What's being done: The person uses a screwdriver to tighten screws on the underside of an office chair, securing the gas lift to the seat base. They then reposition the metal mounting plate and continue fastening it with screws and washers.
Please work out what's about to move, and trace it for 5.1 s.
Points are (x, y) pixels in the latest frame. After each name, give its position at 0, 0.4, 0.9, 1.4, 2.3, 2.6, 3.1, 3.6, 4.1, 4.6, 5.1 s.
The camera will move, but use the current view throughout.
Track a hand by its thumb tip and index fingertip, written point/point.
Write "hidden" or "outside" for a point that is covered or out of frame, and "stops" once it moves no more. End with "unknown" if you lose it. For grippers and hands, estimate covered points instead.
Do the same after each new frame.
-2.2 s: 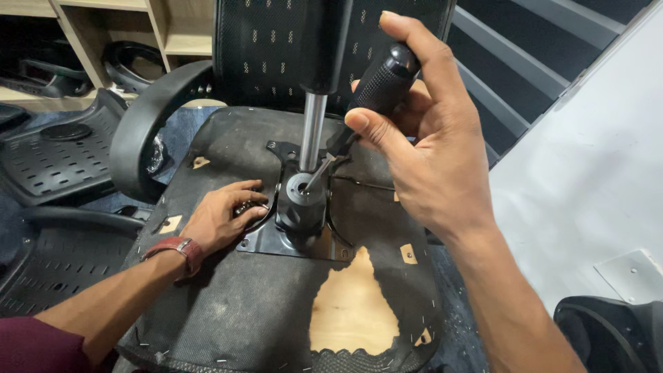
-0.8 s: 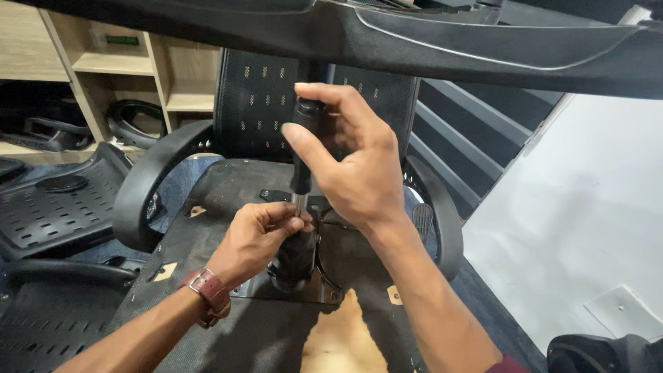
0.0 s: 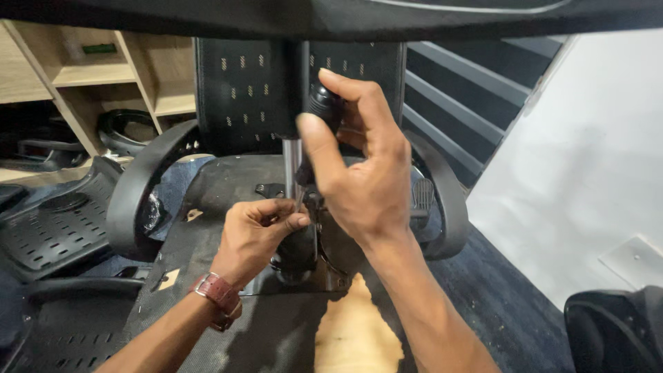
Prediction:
black-handled screwdriver: (313, 143) (273, 139) (286, 140) (293, 133) (278, 131) (285, 132) (301, 128) (293, 132) (284, 130) (300, 140) (291, 133)
right hand: (306, 124)/(323, 79) (245, 152)/(261, 86) (250, 138)/(277, 83) (262, 138)/(301, 77) (241, 130)/(264, 79) (258, 118)/(271, 76) (264, 121)/(308, 72) (255, 132)/(292, 86) (256, 125)/(263, 67) (253, 128)/(295, 73) (263, 128)/(282, 72)

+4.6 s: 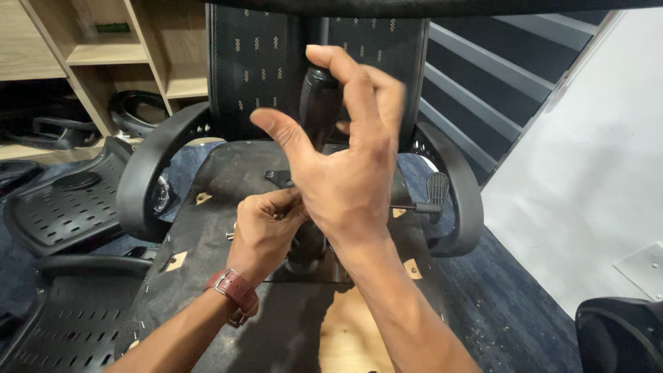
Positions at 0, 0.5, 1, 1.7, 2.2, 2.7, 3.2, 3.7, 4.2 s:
black-handled screwdriver: (316, 124) (307, 116) (308, 115) (307, 118) (317, 121) (313, 119) (306, 113) (306, 121) (308, 115)
right hand: (268, 109)/(316, 47) (278, 109)/(301, 47) (282, 106)/(297, 55) (270, 111)/(308, 61) (266, 117)/(332, 60) (280, 128)/(306, 69) (273, 112)/(289, 44) (268, 134)/(298, 61) (279, 127)/(314, 40)

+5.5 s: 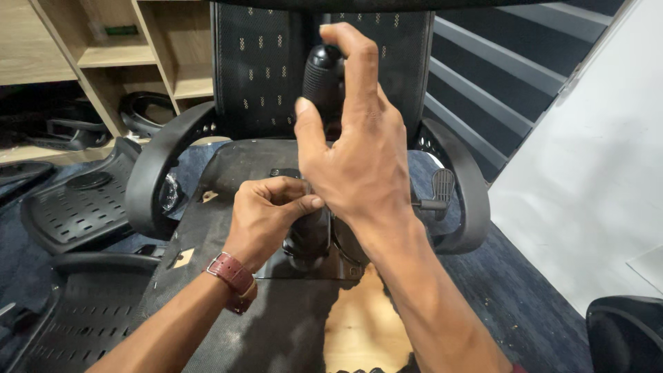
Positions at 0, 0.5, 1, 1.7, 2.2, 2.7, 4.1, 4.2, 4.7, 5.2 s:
black-handled screwdriver: (322, 106) (294, 111) (311, 111) (320, 108) (324, 106) (319, 103) (315, 124) (318, 123) (314, 119) (312, 121)
left hand: (317, 202)/(314, 193) (314, 196)/(318, 206) (319, 197)/(328, 202) (324, 197)/(328, 205) (326, 198)/(332, 202) (320, 191)/(332, 191) (321, 194)/(327, 198) stops
right hand: (297, 103)/(328, 30) (262, 108)/(292, 37) (266, 96)/(297, 37) (285, 97)/(314, 49) (290, 101)/(340, 34) (295, 90)/(320, 40) (291, 80)/(294, 70) (304, 53)/(335, 63) (282, 74)/(337, 64) (268, 83)/(316, 40)

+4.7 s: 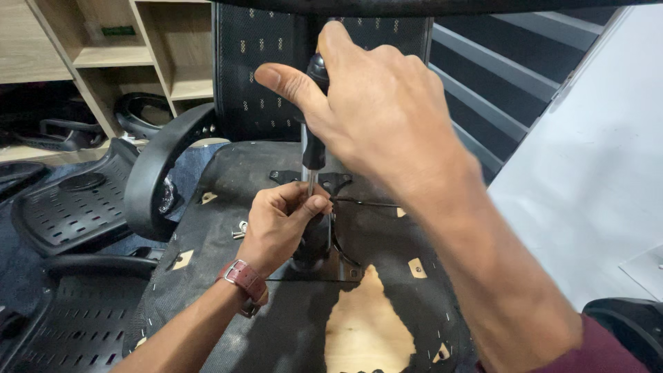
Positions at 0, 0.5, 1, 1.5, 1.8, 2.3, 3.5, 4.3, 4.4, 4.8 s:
black-handled screwdriver: (316, 124) (314, 126) (317, 114) (315, 112) (318, 115) (307, 111) (306, 109) (310, 109) (303, 107) (320, 114)
left hand: (323, 200)/(328, 202) (326, 201)/(329, 201) (323, 202)/(328, 194) (324, 203)/(328, 191) (326, 203)/(330, 193) (316, 199)/(327, 193) (321, 202)/(325, 207) (317, 201)/(321, 190) (317, 198)/(329, 194) (321, 207)/(323, 200)
right hand: (287, 80)/(340, 70) (272, 90)/(320, 48) (276, 96)/(309, 47) (294, 107)/(310, 52) (274, 121)/(316, 52) (276, 105)/(294, 30) (268, 134)/(312, 50) (295, 124)/(314, 44) (293, 125)/(302, 48) (258, 115)/(336, 53)

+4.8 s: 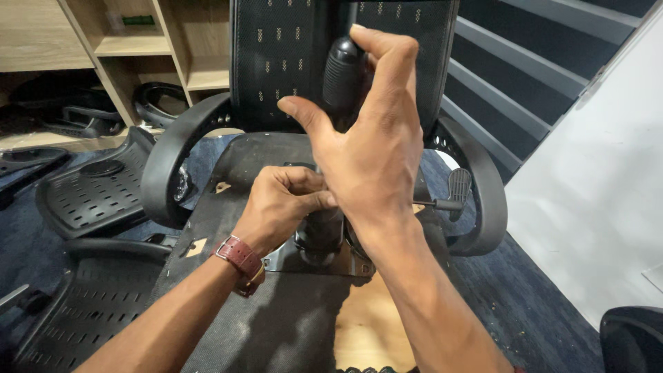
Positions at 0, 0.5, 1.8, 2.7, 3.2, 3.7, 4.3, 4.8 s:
black-handled screwdriver: (339, 99) (324, 94) (344, 98) (327, 101) (341, 98) (341, 99) (345, 99) (324, 99)
right hand: (276, 98)/(361, 32) (297, 100)/(324, 17) (318, 99)/(360, 35) (301, 92)/(313, 25) (304, 87)/(344, 27) (294, 108)/(351, 37) (292, 83)/(364, 24) (296, 86)/(323, 34)

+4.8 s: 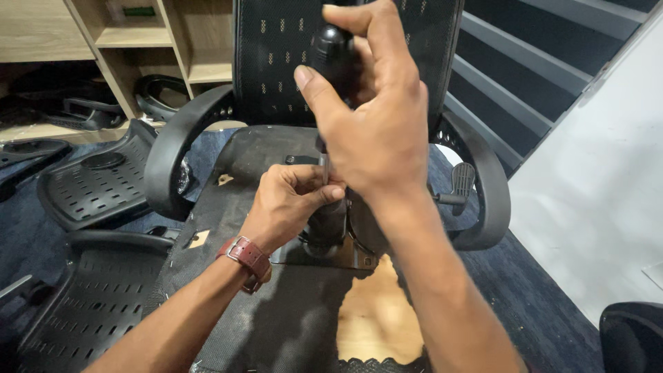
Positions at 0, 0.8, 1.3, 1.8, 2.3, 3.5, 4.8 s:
black-handled screwdriver: (333, 91) (331, 93) (333, 95) (349, 97) (341, 100) (348, 102) (347, 120)
right hand: (306, 77)/(336, 24) (348, 14)/(321, 37) (351, 0)/(326, 49) outside/(340, 43) (330, 2)/(321, 50) (369, 1)/(342, 44) (364, 4)/(340, 75)

